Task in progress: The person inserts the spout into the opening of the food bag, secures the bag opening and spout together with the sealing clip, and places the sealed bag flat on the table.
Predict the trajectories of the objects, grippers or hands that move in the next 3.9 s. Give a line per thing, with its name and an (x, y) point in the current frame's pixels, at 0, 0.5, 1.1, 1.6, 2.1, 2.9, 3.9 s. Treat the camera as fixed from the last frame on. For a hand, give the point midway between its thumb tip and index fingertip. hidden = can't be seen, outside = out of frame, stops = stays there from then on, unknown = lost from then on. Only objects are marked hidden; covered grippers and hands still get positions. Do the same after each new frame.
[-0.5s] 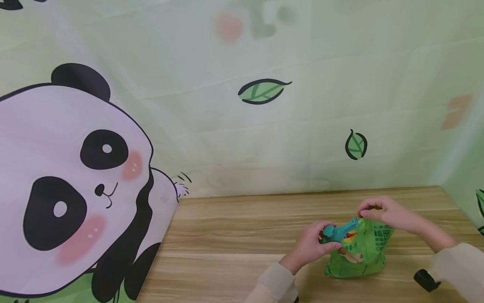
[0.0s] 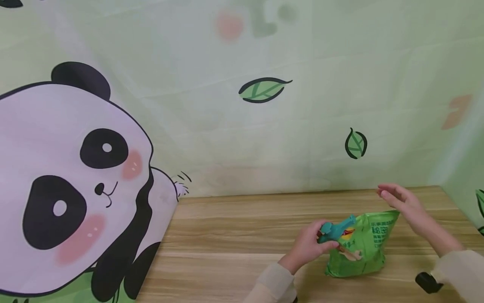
green chip bag: (361, 246) (357, 242) (353, 237) (343, 235) (339, 239) (338, 246) hidden
teal sealing clip with spout: (336, 230) (330, 224) (322, 216) (312, 209) (305, 213) (306, 222) hidden
left hand: (325, 228) (319, 228) (312, 225) (306, 226) (310, 234) (309, 238) unknown
right hand: (364, 188) (361, 214) (354, 218) (350, 220) (346, 226) (343, 236) unknown

